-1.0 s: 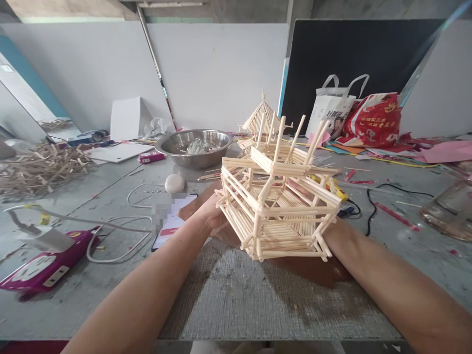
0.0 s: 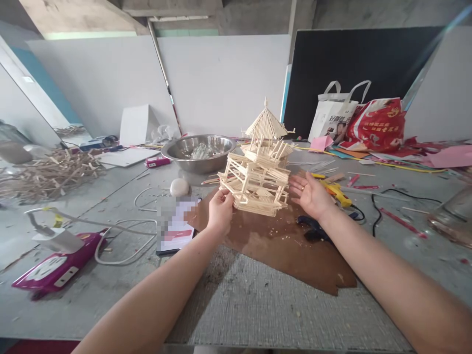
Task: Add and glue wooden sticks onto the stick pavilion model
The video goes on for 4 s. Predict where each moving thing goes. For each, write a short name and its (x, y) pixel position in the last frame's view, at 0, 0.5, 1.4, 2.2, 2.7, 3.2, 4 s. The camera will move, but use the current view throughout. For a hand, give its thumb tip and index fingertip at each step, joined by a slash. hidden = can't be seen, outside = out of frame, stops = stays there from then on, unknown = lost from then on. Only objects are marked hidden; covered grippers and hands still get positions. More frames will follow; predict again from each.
hexagonal wooden stick pavilion base: (256, 183) (273, 185) (267, 198) (262, 200) (263, 198) (264, 196) (264, 193)
left hand: (237, 195)/(235, 192) (263, 213)/(265, 208) (242, 219)/(246, 227) (241, 224)/(247, 232) (249, 233)/(258, 240) (255, 231)/(255, 237) (265, 235)/(260, 238)
right hand: (307, 171)/(292, 177) (305, 174)/(301, 172) (296, 183)/(294, 176) (284, 200)/(280, 196) (272, 233)/(268, 233) (274, 231)/(271, 231) (271, 234)/(272, 233)

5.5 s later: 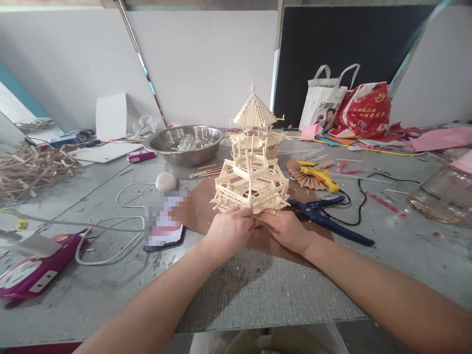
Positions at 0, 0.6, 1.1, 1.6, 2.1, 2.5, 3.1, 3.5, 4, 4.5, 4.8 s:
left hand: (253, 225)/(247, 232) (253, 223)/(246, 225) (247, 217)/(240, 222) (268, 229)/(260, 245) (261, 232)/(256, 244) (259, 234)/(256, 243) (259, 235)/(255, 241) (258, 237)/(256, 241) (260, 232)/(260, 239) (267, 219)/(266, 232) (264, 218)/(266, 233)
right hand: (262, 222)/(251, 219) (262, 223)/(264, 225) (261, 236)/(255, 237) (256, 264)/(254, 267) (267, 229)/(270, 236) (270, 233)/(270, 238) (269, 231)/(270, 235) (267, 233)/(267, 237) (267, 229)/(269, 234) (270, 216)/(272, 228) (270, 217)/(272, 231)

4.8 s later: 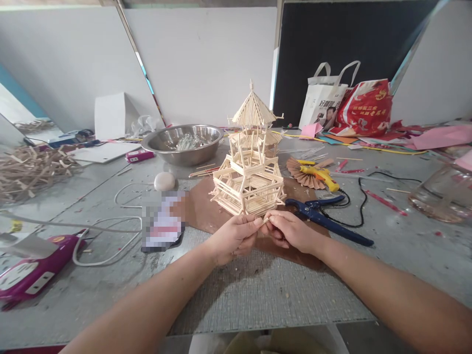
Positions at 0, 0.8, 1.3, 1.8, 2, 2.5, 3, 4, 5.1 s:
short wooden stick: (265, 220) (264, 222) (257, 221) (250, 220) (252, 220) (251, 217) (256, 228) (255, 221) (258, 221)
left hand: (263, 219)/(265, 234) (262, 221)/(261, 234) (266, 224)/(257, 234) (251, 209)/(246, 217) (252, 211)/(246, 221) (258, 221)/(256, 223) (262, 230)/(261, 234) (260, 215)/(256, 224) (262, 224)/(259, 233)
right hand: (269, 217)/(271, 231) (268, 222)/(268, 232) (265, 231)/(273, 238) (257, 231)/(271, 248) (260, 234)/(262, 245) (262, 227)/(268, 239) (261, 233)/(263, 242) (266, 237)/(262, 246) (265, 241)/(266, 243)

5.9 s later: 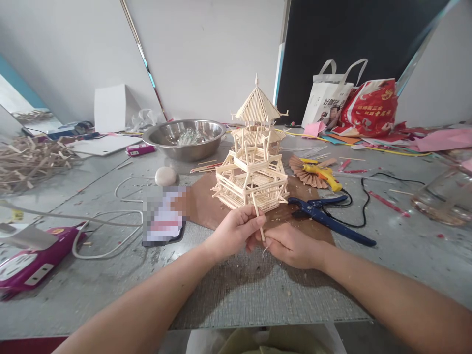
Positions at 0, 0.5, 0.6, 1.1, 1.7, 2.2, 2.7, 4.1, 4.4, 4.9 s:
short wooden stick: (258, 216) (261, 220) (259, 218) (257, 215) (260, 220) (255, 218) (264, 213) (266, 208) (265, 208) (262, 208)
curled strip of dried glue: (265, 250) (268, 248) (269, 248) (271, 247) (267, 239) (264, 233) stops
left hand: (266, 218)/(262, 227) (267, 225)/(262, 233) (265, 223)/(261, 231) (264, 215)/(260, 221) (266, 220)/(262, 225) (271, 220)/(269, 217) (273, 235)/(267, 245) (255, 216)/(250, 219) (254, 215)/(250, 217) (247, 214)/(244, 207)
right hand: (268, 243)/(270, 255) (266, 239)/(268, 249) (266, 239)/(267, 250) (267, 234)/(268, 251) (261, 240)/(261, 242) (274, 218)/(275, 220) (279, 211)/(278, 212) (284, 207)/(281, 204) stops

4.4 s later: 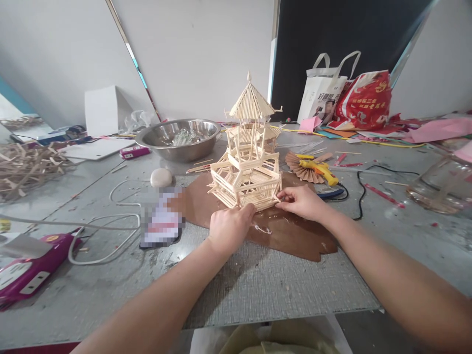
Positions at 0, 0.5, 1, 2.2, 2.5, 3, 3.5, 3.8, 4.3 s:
short wooden stick: (263, 206) (260, 206) (260, 206) (260, 209) (264, 214) (262, 214) (253, 220) stops
left hand: (251, 213)/(248, 215) (244, 212)/(241, 205) (244, 213)/(241, 207) (248, 220)/(251, 220) (249, 221)/(252, 225) (250, 219)/(250, 222) (191, 166)/(194, 167) (202, 171)/(204, 167) (215, 160)/(213, 156)
right hand: (278, 205)/(278, 202) (278, 204)/(278, 205) (278, 205)/(277, 204) (274, 212)/(274, 208) (273, 212)/(275, 210) (277, 213)/(278, 213) (274, 218)/(274, 222) (269, 225)/(270, 230) (266, 234)/(268, 238)

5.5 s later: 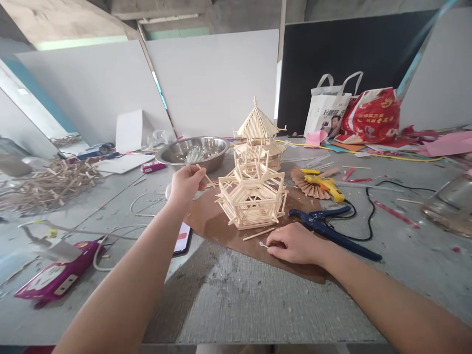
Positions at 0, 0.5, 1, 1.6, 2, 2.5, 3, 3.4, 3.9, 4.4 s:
thin wooden stick: (206, 176) (261, 235) (258, 230) (260, 227) (259, 227) (255, 229) (263, 233) hidden hidden hidden
left hand: (205, 171)/(203, 175) (254, 233)/(250, 235) (257, 230)/(261, 234) (255, 224)/(262, 230) (254, 226)/(261, 231) (254, 225)/(250, 238) (261, 231)/(262, 245) (228, 210)/(232, 216) (214, 203)/(214, 200) (204, 190)/(206, 187)
right hand: (270, 250)/(270, 250) (267, 243)/(272, 250) (263, 233)/(269, 246) (268, 228)/(265, 234) (266, 230)/(265, 236) (262, 243)/(266, 254) (262, 244)/(271, 258) (272, 233)/(273, 239) (279, 226)/(269, 217) (272, 239)/(266, 238)

